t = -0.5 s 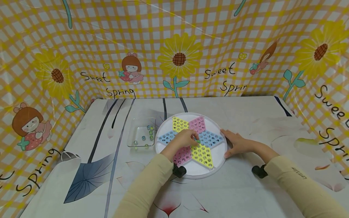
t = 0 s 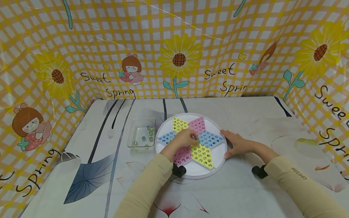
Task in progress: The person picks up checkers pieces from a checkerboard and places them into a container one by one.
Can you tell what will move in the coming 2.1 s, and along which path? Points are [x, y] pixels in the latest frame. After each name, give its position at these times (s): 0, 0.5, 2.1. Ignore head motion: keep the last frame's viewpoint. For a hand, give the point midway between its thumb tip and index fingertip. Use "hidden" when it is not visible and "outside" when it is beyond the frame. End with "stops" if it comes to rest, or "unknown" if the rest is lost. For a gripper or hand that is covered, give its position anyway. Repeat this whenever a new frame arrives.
small green glass marble: [197, 142] [196, 137] [152, 122]
left hand: [207, 142] [205, 137] [162, 121]

